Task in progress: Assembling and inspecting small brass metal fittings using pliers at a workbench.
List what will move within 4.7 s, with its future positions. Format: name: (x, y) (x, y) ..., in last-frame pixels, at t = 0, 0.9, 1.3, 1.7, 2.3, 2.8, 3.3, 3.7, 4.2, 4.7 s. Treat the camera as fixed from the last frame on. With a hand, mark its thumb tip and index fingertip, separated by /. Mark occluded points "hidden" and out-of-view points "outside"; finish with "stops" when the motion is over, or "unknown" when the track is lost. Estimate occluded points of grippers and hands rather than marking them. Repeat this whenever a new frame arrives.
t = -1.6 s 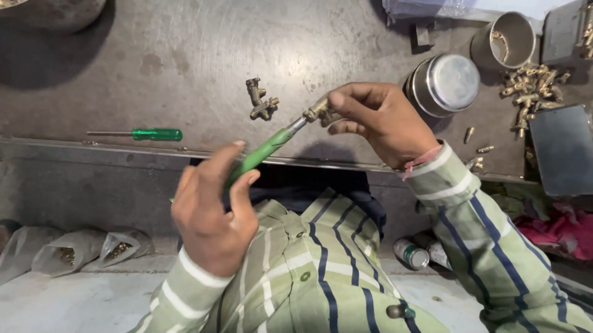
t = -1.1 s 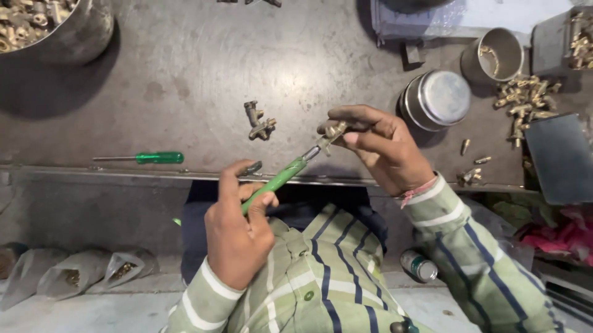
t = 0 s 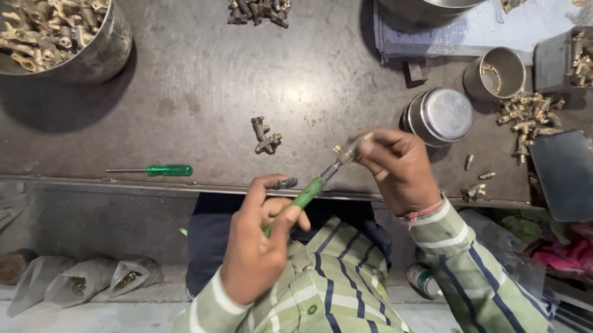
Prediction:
green-handled tool: (304, 197) (308, 177) (403, 46) (211, 186) (248, 189) (311, 182) (243, 234) (287, 208) (298, 221) (359, 209)
brass valve fitting: (349, 151) (353, 149) outside hidden hidden hidden hidden hidden hidden hidden
brass valve fitting: (269, 144) (269, 144) (269, 144) (269, 144) (303, 139) (348, 160) (273, 200) (315, 170) (355, 148) (377, 188)
left hand: (293, 207)/(290, 180) (299, 180)/(294, 144) (389, 72)/(370, 12) (217, 208)/(190, 179) (242, 199)/(222, 172) (291, 203)/(296, 166) (239, 244)/(221, 220) (277, 217)/(260, 186) (284, 226)/(283, 192) (303, 218)/(285, 168)
right hand: (371, 141)/(362, 134) (386, 128)/(365, 128) (390, 133)/(375, 134) (305, 144)/(304, 135) (313, 134)/(308, 124) (352, 169)/(343, 150) (309, 183)/(302, 159) (317, 168)/(312, 150) (366, 142)/(347, 131) (351, 183)/(335, 171)

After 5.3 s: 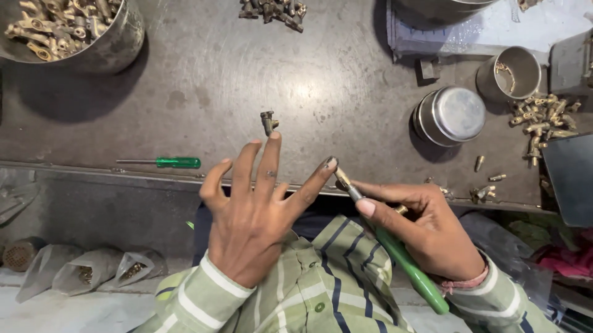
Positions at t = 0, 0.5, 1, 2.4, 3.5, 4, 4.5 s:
green-handled tool: (391, 242) (381, 227) (300, 185) (316, 205) (302, 187) (313, 196) (302, 203)
brass valve fitting: (399, 210) (398, 196) (380, 150) (363, 158) (360, 153) (372, 157) (363, 167)
left hand: (285, 188)/(329, 160) (308, 215)/(326, 165) (278, 200)/(265, 175) (296, 214)/(296, 191) (284, 203)/(291, 184) (306, 206)/(299, 174) (289, 206)/(280, 173)
right hand: (365, 208)/(347, 187) (362, 189)/(346, 168) (389, 138)/(371, 130) (377, 156)/(365, 147) (380, 153)/(364, 148) (388, 157)/(373, 143) (373, 169)/(366, 155)

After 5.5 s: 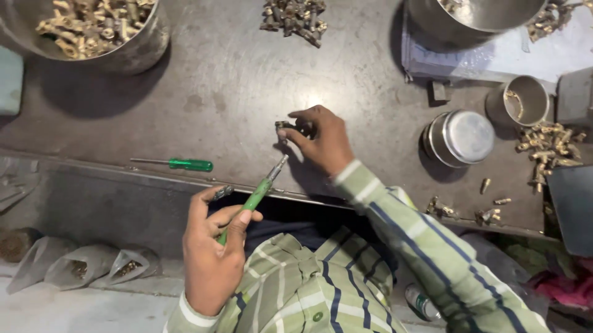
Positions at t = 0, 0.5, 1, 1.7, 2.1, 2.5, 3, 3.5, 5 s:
green-handled tool: (257, 196) (285, 189) (299, 213) (302, 212) (349, 204) (401, 242) (407, 247) (335, 178) (328, 205)
brass valve fitting: (283, 131) (344, 153) (338, 185) (332, 160) hidden hidden hidden (388, 177) (384, 170)
left hand: (245, 211)/(227, 190) (274, 199)/(258, 172) (284, 218)/(279, 193) (287, 221)/(280, 194) (335, 218)/(316, 175) (305, 213)/(334, 169) (305, 192)/(346, 167) (328, 210)/(304, 169) (314, 217)/(313, 192)
right hand: (285, 129)/(292, 117) (352, 158)/(352, 140) (350, 190)/(340, 176) (350, 164)/(339, 151) (362, 192)/(344, 177) (381, 212)/(363, 183) (388, 208)/(362, 187) (360, 166)/(347, 157) (394, 166)/(385, 153)

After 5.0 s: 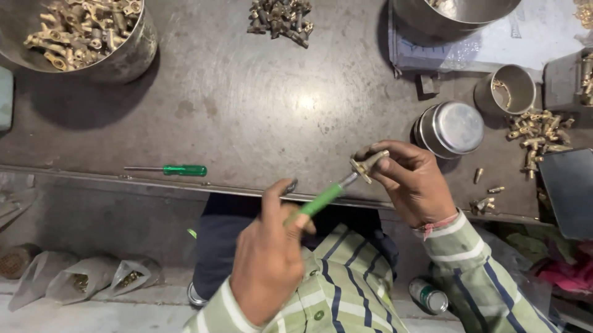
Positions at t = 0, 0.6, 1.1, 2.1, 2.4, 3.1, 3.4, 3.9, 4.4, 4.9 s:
green-handled tool: (318, 203) (320, 202) (312, 189) (254, 171) (227, 186) (244, 197) (241, 208) (262, 172) (291, 173) (276, 241)
brass valve fitting: (368, 165) (398, 142) (360, 167) hidden hidden hidden hidden hidden hidden hidden
bunch of dark brass fittings: (280, 19) (280, 19) (280, 19) (280, 19) (266, 10) (301, 132) (308, 142) stops
brass valve fitting: hidden hidden hidden hidden hidden hidden hidden (323, 118) (334, 142) (322, 204)
left hand: (304, 215)/(302, 191) (310, 210)/(304, 183) (278, 213)/(292, 193) (263, 183)/(227, 151) (234, 191)/(197, 166) (249, 206)/(216, 180) (245, 214)/(212, 188) (252, 181)/(232, 158) (273, 185)/(266, 154) (271, 244)/(259, 219)
right hand: (382, 161)/(373, 149) (408, 141)/(392, 135) (378, 156)/(361, 154) (314, 25)/outside (260, 40)/outside (292, 161)/(293, 126) (331, 108)/(332, 99) (336, 120)/(327, 104) (335, 150)/(325, 138) (327, 200)/(317, 187)

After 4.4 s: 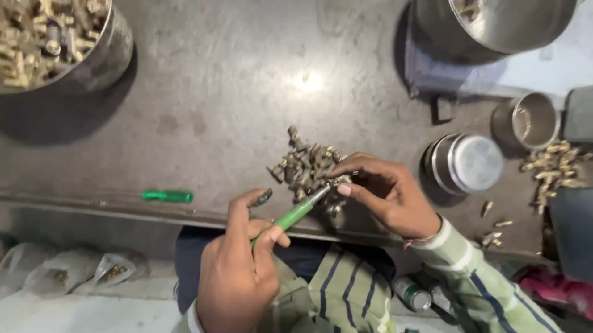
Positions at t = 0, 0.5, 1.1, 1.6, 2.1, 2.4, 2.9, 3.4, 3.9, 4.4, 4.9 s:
green-handled tool: (290, 217) (271, 293) (311, 260) (360, 264) (398, 310) (399, 307) (388, 305) (321, 237) (344, 268) (322, 264) (310, 259)
brass valve fitting: (341, 181) (323, 246) (378, 208) hidden hidden hidden hidden (371, 236) (371, 223) (404, 202) (376, 216)
left hand: (270, 231)/(262, 194) (265, 294)/(252, 269) (296, 274)/(283, 238) (324, 290)/(295, 225) (329, 299)/(343, 239) (298, 286)/(342, 248) (298, 283)/(331, 248) (320, 279)/(294, 229) (310, 283)/(321, 262) (302, 273)/(291, 242) (291, 274)/(286, 242)
right hand: (341, 191)/(331, 175) (329, 244)/(318, 224) (386, 196)/(369, 181) (369, 247)/(349, 224) (378, 280)/(356, 245) (382, 274)/(358, 242) (369, 273)/(349, 240) (351, 232)/(341, 209) (389, 218)/(370, 197) (433, 196)/(407, 184) (401, 226)/(378, 197)

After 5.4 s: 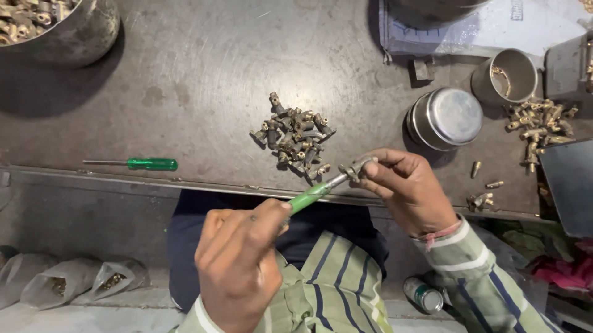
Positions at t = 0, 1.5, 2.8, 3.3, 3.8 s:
green-handled tool: (304, 200) (303, 207) (249, 191) (273, 205) (304, 206)
brass valve fitting: hidden hidden hidden (341, 152) (347, 165)
left hand: (270, 221)/(270, 194) (280, 227)/(272, 199) (243, 199)/(219, 169) (260, 217)/(243, 193) (294, 229)/(297, 193)
right hand: (375, 169)/(360, 157) (401, 175)/(378, 172) (352, 149)/(352, 138) (352, 159)/(352, 157) (352, 187)/(358, 174)

